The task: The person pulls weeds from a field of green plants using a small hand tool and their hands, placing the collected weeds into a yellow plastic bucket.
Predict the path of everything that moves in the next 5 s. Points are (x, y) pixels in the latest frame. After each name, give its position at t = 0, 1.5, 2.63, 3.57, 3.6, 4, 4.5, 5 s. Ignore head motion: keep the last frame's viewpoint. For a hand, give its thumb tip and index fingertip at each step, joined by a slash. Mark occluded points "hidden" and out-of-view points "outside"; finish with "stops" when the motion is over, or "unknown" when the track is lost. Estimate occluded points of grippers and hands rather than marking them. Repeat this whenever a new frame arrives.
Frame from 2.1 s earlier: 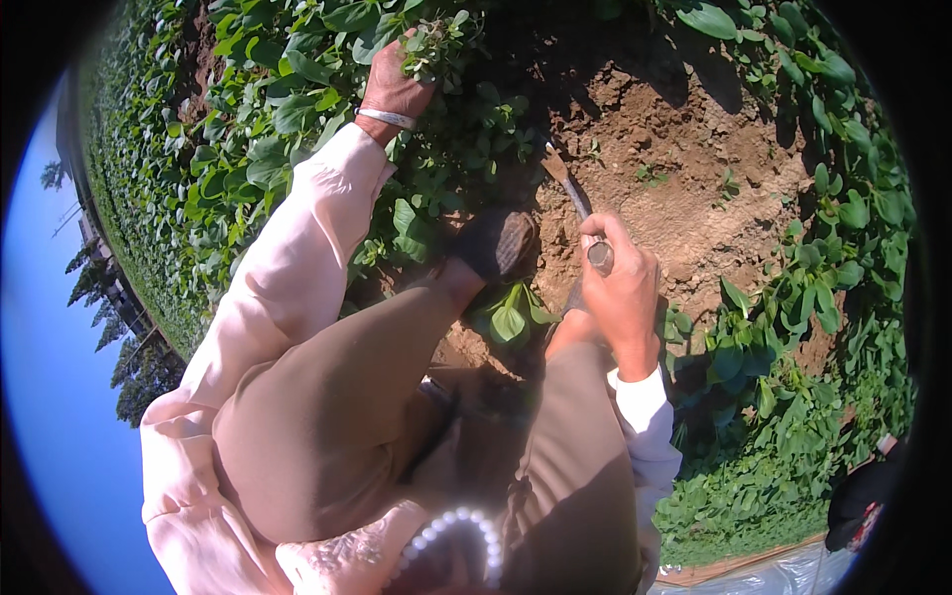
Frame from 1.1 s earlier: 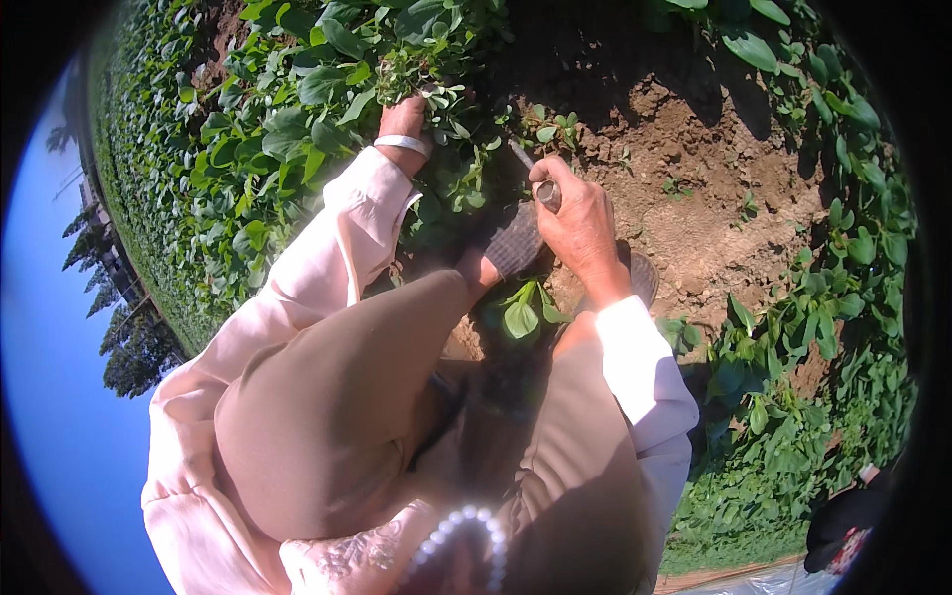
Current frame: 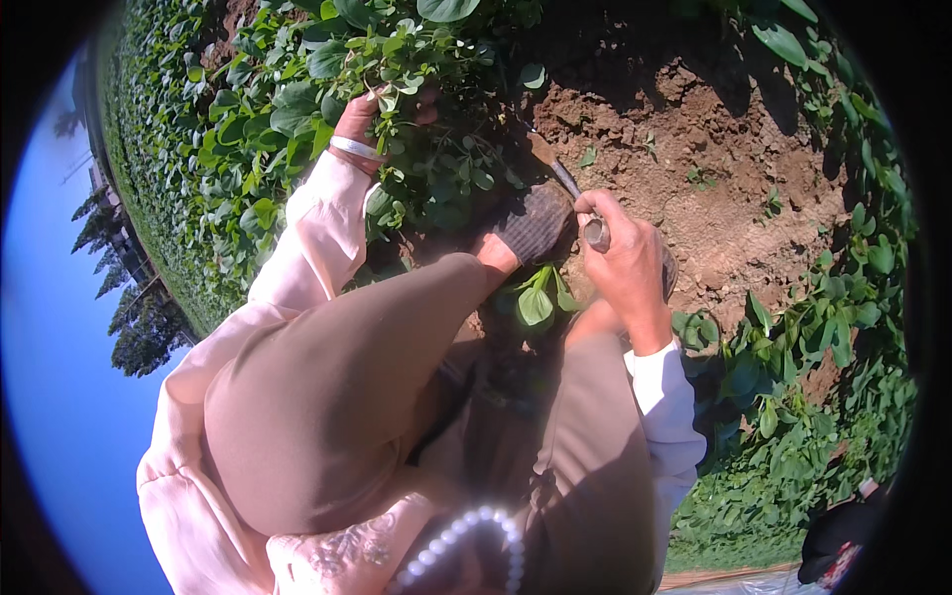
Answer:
small metal hand hoe: (568, 184) (607, 216) (630, 35) (634, 6) (644, 8) outside (622, 9) (608, 9)
bunch of small-leaved green weeds: (402, 67) (459, 116) outside outside outside outside outside outside
left hand: (437, 101)/(453, 78) (461, 131)/(470, 115) outside outside outside outside outside outside
right hand: (588, 227)/(587, 208) (631, 267)/(629, 242) (640, 71)/(644, 56) (622, 13)/(623, 5) (625, 15)/(626, 7) outside (611, 20)/(613, 13) (612, 19)/(614, 15)

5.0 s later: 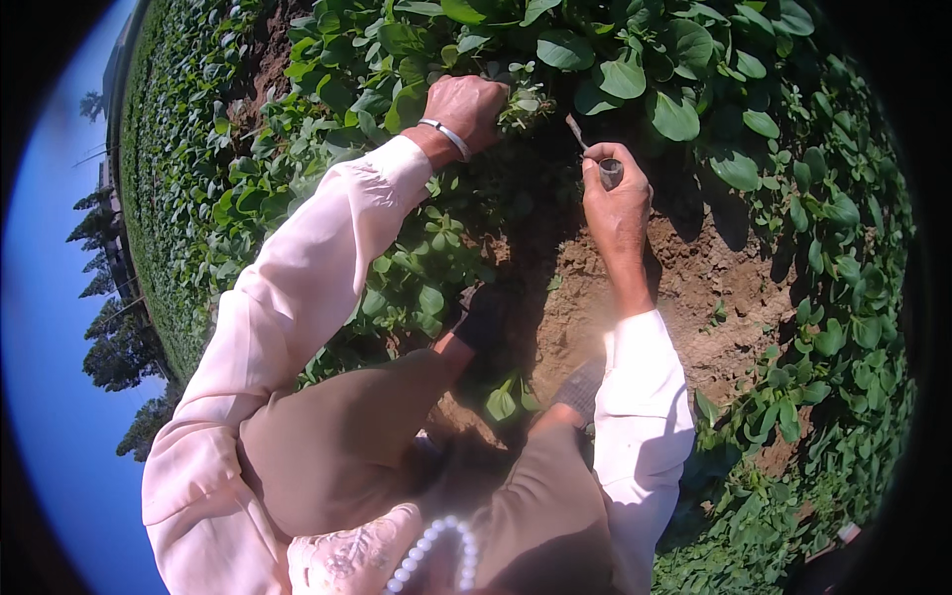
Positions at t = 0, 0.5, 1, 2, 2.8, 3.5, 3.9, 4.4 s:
small metal hand hoe: (589, 150) (582, 106) (578, 99) (573, 116) (541, 107) (559, 117) (537, 84) (589, 149)
bunch of small-leaved green weeds: (522, 103) (526, 102) (530, 87) (528, 81) (508, 118) (492, 83) (492, 91) (453, 71)
left hand: (495, 120)/(493, 108) (492, 115)/(502, 104) (503, 87)/(509, 73) (521, 82)/(518, 65) (480, 127)/(482, 118) (469, 84)/(469, 68) (465, 99)/(469, 81) (433, 93)/(434, 62)
right hand: (591, 161)/(593, 156) (577, 109)/(581, 107) (572, 104)/(576, 103) (579, 122)/(580, 113) (537, 112)/(534, 103) (553, 124)/(553, 116) (535, 94)/(538, 87) (592, 170)/(595, 164)

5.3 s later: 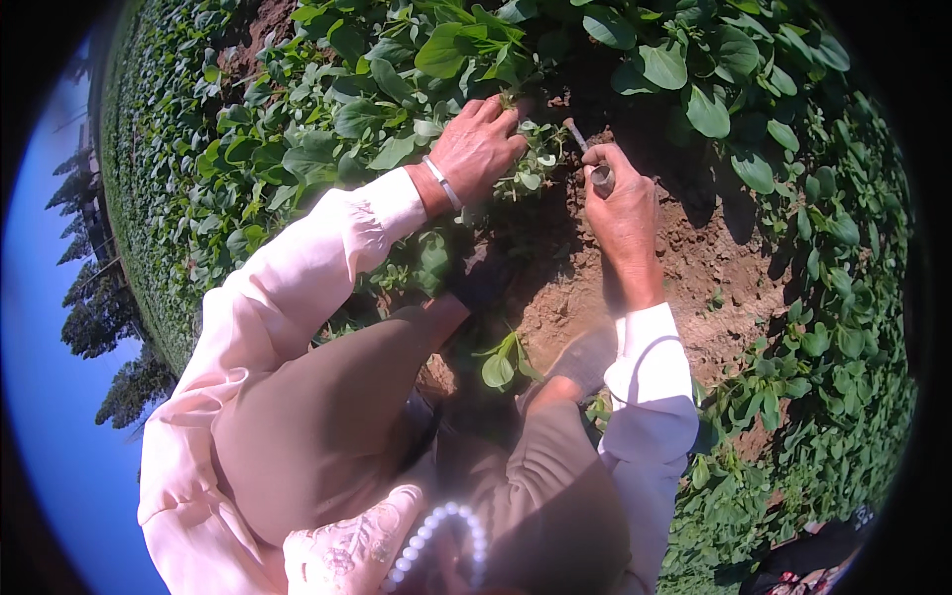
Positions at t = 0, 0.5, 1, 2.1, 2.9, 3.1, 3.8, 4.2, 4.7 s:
small metal hand hoe: (585, 149) (590, 140) (607, 111) (546, 92) (572, 140) (564, 123) (576, 155) (543, 161) (509, 140)
bunch of small-leaved green weeds: (533, 152) (526, 134) (515, 176) (506, 84) (521, 112) (514, 81) (487, 171) (496, 146) (474, 133)
left hand: (491, 167)/(503, 151) (490, 133)/(507, 111) (480, 191)/(487, 182) (475, 103)/(482, 81) (481, 107)/(509, 85) (477, 90)/(492, 75) (463, 184)/(463, 168) (461, 159)/(475, 136) (438, 137)/(448, 121)
right hand: (592, 182)/(591, 162) (595, 160)/(598, 148) (611, 127)/(611, 123) (548, 122)/(551, 106) (576, 174)/(578, 159) (569, 162)/(572, 143) (583, 188)/(585, 176) (554, 201)/(551, 178) (515, 162)/(514, 148)

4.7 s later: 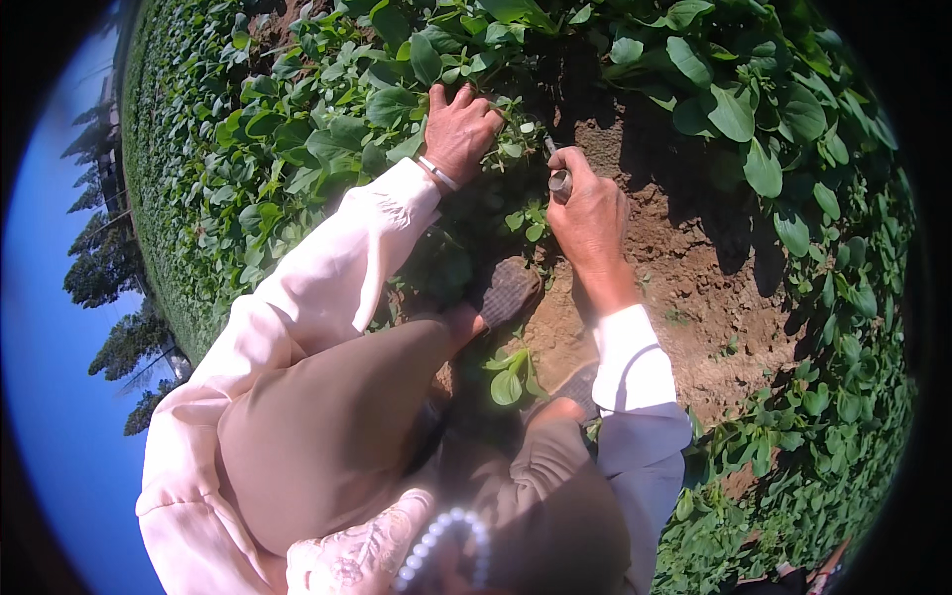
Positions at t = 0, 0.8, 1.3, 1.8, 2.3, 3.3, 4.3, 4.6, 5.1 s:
small metal hand hoe: (553, 155) (590, 166) (598, 227) (579, 228) (557, 203) (585, 246) (526, 129) (516, 135) (522, 140)
bunch of small-leaved green weeds: (513, 138) (506, 139) (529, 222) (517, 225) (519, 178) (513, 237) (470, 110) (475, 105) (460, 91)
left hand: (475, 137)/(488, 121) (484, 157)/(489, 126) (495, 229)/(515, 217) (475, 228)/(489, 214) (504, 188)/(507, 161) (499, 243)/(510, 226) (442, 121)/(451, 97) (444, 113)/(453, 90) (440, 96)/(438, 82)
right hand: (556, 179)/(558, 164) (590, 186)/(593, 176) (607, 272)/(609, 254) (594, 271)/(592, 250) (556, 218)/(557, 198) (595, 279)/(597, 270) (531, 141)/(529, 125) (515, 139)/(517, 124) (523, 161)/(523, 144)

